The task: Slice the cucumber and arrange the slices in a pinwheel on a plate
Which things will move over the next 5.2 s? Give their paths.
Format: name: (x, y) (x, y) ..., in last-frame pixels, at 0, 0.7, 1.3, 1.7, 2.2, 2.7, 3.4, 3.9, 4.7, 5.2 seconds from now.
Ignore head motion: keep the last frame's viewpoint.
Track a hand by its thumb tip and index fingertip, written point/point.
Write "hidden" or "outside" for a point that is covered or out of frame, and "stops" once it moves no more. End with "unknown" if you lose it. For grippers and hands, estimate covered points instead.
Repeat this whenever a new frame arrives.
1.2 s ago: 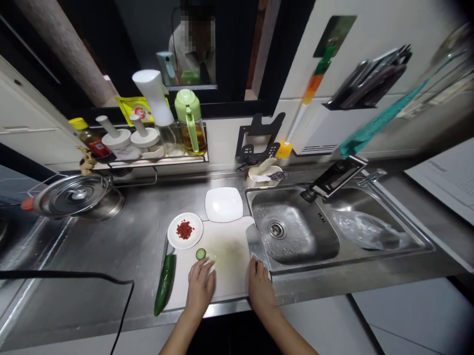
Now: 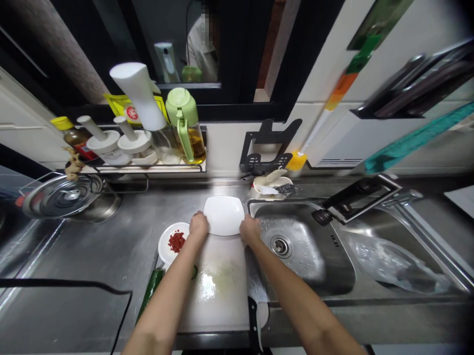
white square plate: (224, 215) (224, 258) (223, 277) stops
thin cucumber slice: (190, 271) (190, 271) (190, 271) (190, 271) (190, 272) (190, 271) (208, 276) (218, 282) (222, 269) (222, 257)
left hand: (204, 217)/(202, 216) (198, 259)/(199, 259) (196, 280)/(196, 273) (197, 280)/(196, 273) (187, 278)/(187, 273) (186, 275)/(187, 271) (205, 278)/(203, 279) (215, 275)/(214, 282) (217, 260)/(218, 259) (217, 248)/(220, 247)
right hand: (245, 222)/(244, 220) (251, 265)/(251, 261) (250, 284)/(251, 281) (250, 285)/(250, 282) (250, 286)/(250, 282) (250, 286)/(249, 282) (234, 281)/(227, 270) (227, 281)/(223, 284) (229, 270)/(227, 267) (229, 258)/(228, 255)

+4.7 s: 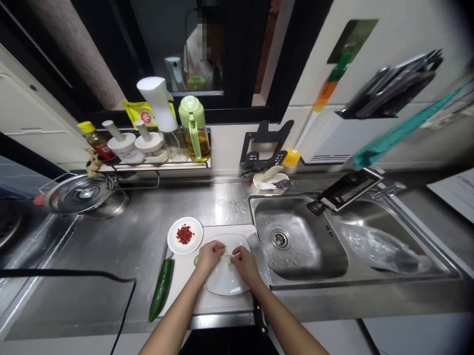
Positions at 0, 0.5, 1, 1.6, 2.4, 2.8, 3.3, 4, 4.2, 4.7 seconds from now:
thin cucumber slice: (227, 256) (228, 247) stops
thin cucumber slice: (197, 260) (197, 260) (197, 260) (197, 260) (197, 260) (198, 260) (199, 259) (211, 261) (219, 262) (222, 268)
left hand: (223, 249)/(224, 248) (222, 238)/(225, 238) (221, 237)/(224, 237) (223, 250)/(228, 241) (223, 251)/(229, 241) (199, 254)/(201, 245) (195, 262)/(196, 255) (209, 263)/(208, 263) (217, 264)/(216, 264) (220, 260)/(223, 264)
right hand: (234, 257)/(232, 255) (234, 247)/(233, 244) (233, 245)/(231, 246) (234, 263)/(226, 251) (234, 262)/(227, 251) (236, 265)/(230, 255) (237, 272)/(229, 261) (228, 265)/(220, 255) (225, 262)/(219, 258) (228, 269)/(224, 270)

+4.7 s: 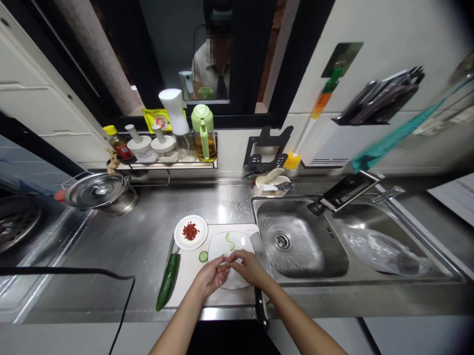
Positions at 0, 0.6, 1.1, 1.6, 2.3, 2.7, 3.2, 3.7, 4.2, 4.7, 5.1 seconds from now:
thin cucumber slice: (226, 261) (229, 244) stops
thin cucumber slice: (204, 256) (204, 256) (204, 256) (204, 256) (204, 256) (204, 256) (204, 256) (204, 255) (204, 256) (214, 260) (226, 261)
left hand: (224, 255)/(227, 259) (226, 245)/(225, 245) (224, 244)/(225, 243) (223, 243)/(225, 242) (224, 243)/(224, 240) (223, 244)/(227, 246) (198, 254)/(199, 250) (201, 257)/(202, 249) (202, 257)/(202, 254) (213, 259)/(211, 260) (223, 255)/(223, 260)
right hand: (232, 262)/(228, 263) (237, 240)/(235, 242) (236, 236)/(234, 238) (235, 235)/(234, 238) (234, 235)/(234, 238) (233, 236)/(234, 239) (243, 253)/(241, 256) (240, 272)/(237, 275) (238, 274)/(236, 277) (227, 264)/(223, 258) (231, 260)/(228, 262)

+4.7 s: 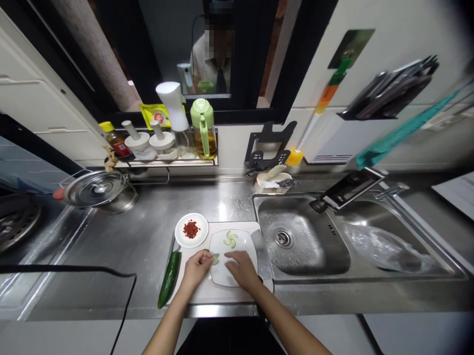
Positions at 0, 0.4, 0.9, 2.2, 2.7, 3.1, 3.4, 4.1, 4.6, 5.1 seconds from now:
thin cucumber slice: (215, 258) (227, 260) (237, 261) (248, 255) stops
thin cucumber slice: hidden (204, 254) (204, 254) (204, 254) (204, 254) (204, 254) (204, 254) (204, 254) (205, 254) (233, 271)
left hand: (214, 257)/(212, 259) (224, 254)/(224, 258) (236, 258)/(233, 254) (242, 256)/(246, 257) (242, 260)/(247, 259) (242, 259)/(247, 259) (242, 259)/(247, 257) (203, 256)/(201, 251) (203, 255)/(203, 257) (231, 271)/(231, 273)
right hand: (228, 262)/(225, 256) (232, 258)/(229, 260) (245, 260)/(242, 261) (255, 257)/(251, 254) (255, 267)/(250, 254) (254, 266)/(251, 254) (253, 265)/(250, 255) (245, 272)/(242, 267) (243, 276)/(240, 273) (239, 273)/(234, 270)

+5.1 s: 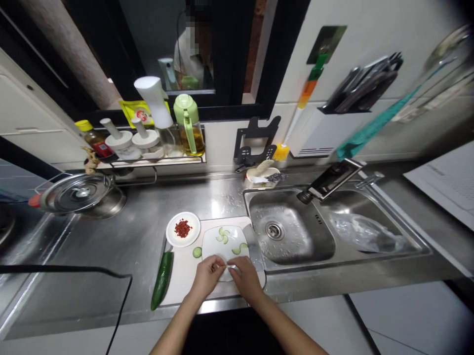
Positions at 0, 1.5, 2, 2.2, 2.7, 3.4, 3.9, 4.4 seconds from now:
thin cucumber slice: (226, 265) (240, 248) stops
left hand: (224, 266)/(224, 267) (236, 246)/(237, 246) (236, 243)/(238, 245) (236, 243)/(239, 244) (236, 243)/(237, 242) (236, 243)/(238, 245) (211, 244)/(214, 243) (195, 253)/(194, 248)
right hand: (232, 267)/(227, 264) (248, 252)/(246, 254) (246, 250)/(245, 250) (246, 249)/(244, 250) (244, 251)/(244, 252) (245, 261)/(242, 259) (247, 265)/(243, 262) (240, 273)/(236, 269)

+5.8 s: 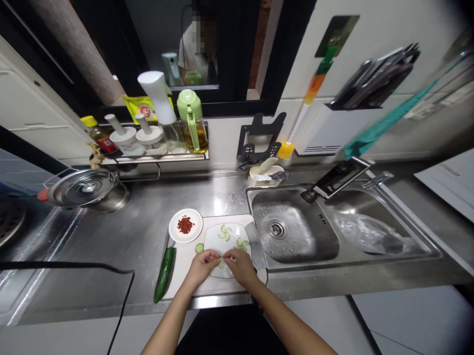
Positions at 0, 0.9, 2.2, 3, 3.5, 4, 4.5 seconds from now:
thin cucumber slice: (221, 259) (228, 266) stops
thin cucumber slice: (199, 248) (199, 248) (199, 248) (199, 248) (199, 248) (199, 249) (223, 257)
left hand: (222, 257)/(220, 258) (223, 262)/(226, 261) (221, 262)/(224, 260) (197, 251)/(199, 248) (196, 253)/(196, 247) (196, 250)/(196, 251) (223, 257)/(220, 257)
right hand: (226, 257)/(223, 258) (236, 270)/(234, 265) (235, 282)/(228, 269) (241, 281)/(234, 270) (241, 282)/(233, 273) (240, 281)/(233, 273) (229, 253)/(224, 253)

